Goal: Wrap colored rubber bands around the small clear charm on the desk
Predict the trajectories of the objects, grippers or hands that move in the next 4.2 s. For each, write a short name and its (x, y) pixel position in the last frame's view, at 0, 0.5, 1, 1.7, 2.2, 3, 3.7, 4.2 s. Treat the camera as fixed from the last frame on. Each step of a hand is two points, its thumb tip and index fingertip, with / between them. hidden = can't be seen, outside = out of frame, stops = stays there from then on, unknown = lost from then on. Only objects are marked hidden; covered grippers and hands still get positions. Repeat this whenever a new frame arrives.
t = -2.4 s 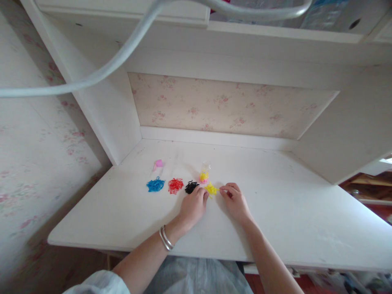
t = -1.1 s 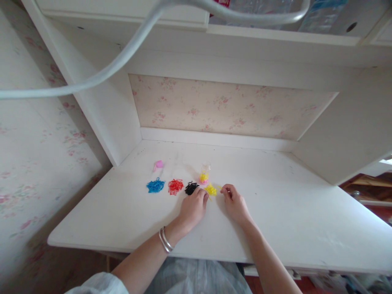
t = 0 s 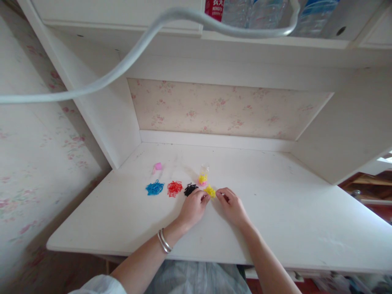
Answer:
yellow rubber band: hidden (211, 196) (211, 196) (211, 163) (205, 164) hidden hidden hidden
yellow rubber band: hidden hidden hidden (208, 202) (208, 202) (200, 176) (206, 165) hidden
left hand: (209, 196)/(210, 198) (211, 197)/(210, 197) (209, 198)/(210, 198) (207, 197)/(210, 196) (207, 195)/(209, 196) (197, 178)/(200, 177) (202, 164)/(207, 165) (205, 165)/(208, 166)
right hand: (218, 193)/(216, 196) (215, 195)/(212, 197) (215, 195)/(212, 198) (216, 165)/(213, 164) (209, 164)/(205, 162) (214, 202)/(210, 201) stops

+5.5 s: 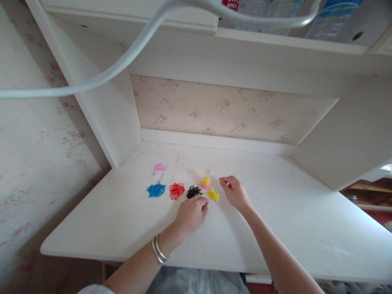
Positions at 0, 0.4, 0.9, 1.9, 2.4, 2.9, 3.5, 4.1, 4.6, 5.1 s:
yellow rubber band: hidden hidden (220, 195) (215, 162) hidden hidden hidden hidden hidden hidden
yellow rubber band: hidden hidden hidden hidden hidden hidden (221, 195) (224, 193) (223, 192) (212, 164)
left hand: (207, 204)/(208, 207) (210, 205)/(209, 206) (211, 199)/(209, 200) (210, 197)/(210, 192) (210, 196)/(209, 193) (209, 170)/(210, 170) (211, 165)/(209, 168) (212, 191)/(213, 190) (205, 200)/(207, 200) (204, 199)/(207, 193)
right hand: (222, 181)/(219, 181) (222, 195)/(218, 194) (225, 194)/(221, 197) (221, 161)/(217, 164) (219, 165)/(216, 170) (221, 199)/(217, 196) (226, 196)/(221, 197) (229, 192)/(226, 198) (228, 190)/(225, 195) (217, 165)/(214, 165)

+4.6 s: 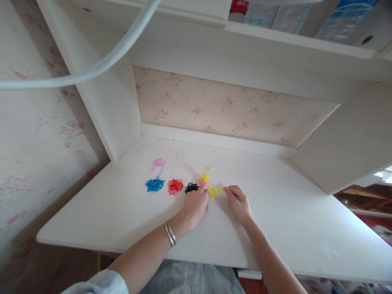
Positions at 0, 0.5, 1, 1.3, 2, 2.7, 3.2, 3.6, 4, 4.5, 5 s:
yellow rubber band: (221, 189) (213, 161) hidden hidden hidden hidden hidden hidden hidden hidden hidden
yellow rubber band: hidden hidden hidden hidden (223, 190) (224, 190) (222, 168) (210, 164) hidden hidden hidden
left hand: (203, 197)/(206, 197) (202, 196)/(205, 190) (207, 193)/(206, 189) (207, 192)/(207, 189) (211, 171)/(211, 172) (211, 162)/(210, 164) (215, 195)/(213, 197) (209, 199)/(206, 199) (209, 200)/(206, 200) stops
right hand: (226, 188)/(223, 192) (218, 162)/(215, 162) (221, 169)/(217, 169) (224, 192)/(221, 188) (228, 191)/(223, 192) (229, 190)/(224, 192) (227, 170)/(222, 171) (214, 162)/(211, 164) (216, 163)/(212, 163) (223, 192)/(219, 192) (220, 199)/(216, 196)

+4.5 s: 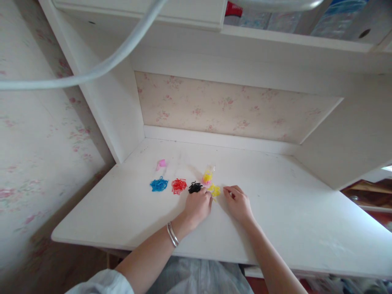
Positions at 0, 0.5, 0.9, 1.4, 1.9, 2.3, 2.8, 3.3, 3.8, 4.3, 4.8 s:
yellow rubber band: hidden hidden hidden hidden (224, 187) (223, 187) (227, 167) (212, 161) hidden hidden hidden
left hand: (212, 197)/(210, 199) (210, 199)/(210, 200) (211, 199)/(211, 201) (212, 188)/(211, 188) (209, 161)/(208, 161) (211, 161)/(210, 163) (211, 191)/(212, 192) (217, 201)/(214, 198) (214, 197)/(212, 198) (214, 194)/(212, 193) (214, 186)/(215, 189)
right hand: (226, 190)/(222, 190) (223, 196)/(219, 194) (223, 194)/(219, 194) (227, 191)/(222, 192) (228, 190)/(224, 189) (228, 190)/(223, 189) (231, 169)/(227, 168) (217, 163)/(213, 161) (220, 163)/(214, 161) (227, 188)/(223, 186) (223, 197)/(219, 197)

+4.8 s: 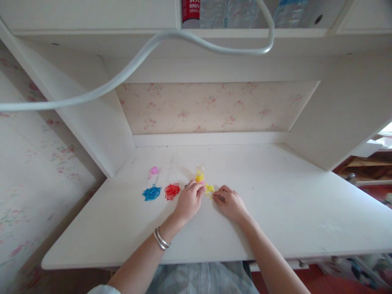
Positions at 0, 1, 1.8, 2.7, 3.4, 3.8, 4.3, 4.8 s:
yellow rubber band: hidden (212, 192) (203, 163) hidden hidden hidden hidden hidden
yellow rubber band: hidden hidden hidden hidden hidden hidden (216, 184) (203, 163)
left hand: (203, 187)/(205, 189) (195, 166)/(197, 168) (204, 196)/(203, 195) (197, 176)/(196, 178) (198, 164)/(197, 166) (195, 172)/(196, 174) (207, 195)/(205, 195) (204, 194)/(204, 194)
right hand: (216, 196)/(212, 196) (216, 193)/(213, 196) (209, 161)/(207, 162) (215, 186)/(213, 184) (216, 190)/(213, 190) (216, 190)/(213, 191) (220, 184)/(217, 186) (207, 160)/(206, 161)

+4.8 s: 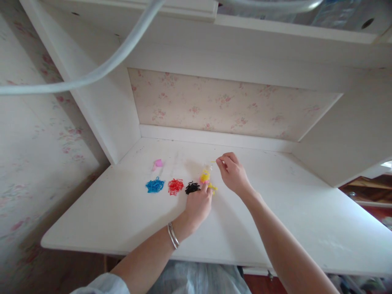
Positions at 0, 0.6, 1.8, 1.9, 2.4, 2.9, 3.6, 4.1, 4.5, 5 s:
yellow rubber band: hidden hidden hidden hidden (221, 186) (219, 163) (210, 161) hidden hidden hidden
left hand: (210, 194)/(209, 194) (208, 192)/(208, 188) (208, 162)/(208, 164) (208, 162)/(207, 163) (208, 181)/(207, 182) (204, 192)/(209, 184) (204, 193)/(207, 188) (205, 193)/(207, 190) (206, 192)/(205, 192) (204, 194)/(206, 193)
right hand: (220, 161)/(217, 161) (220, 164)/(216, 164) (219, 192)/(214, 194) (219, 192)/(214, 194) (225, 186)/(221, 189) (224, 162)/(220, 166) (216, 159)/(213, 162) (225, 185)/(220, 189) (215, 197)/(213, 194) (220, 191)/(216, 193)

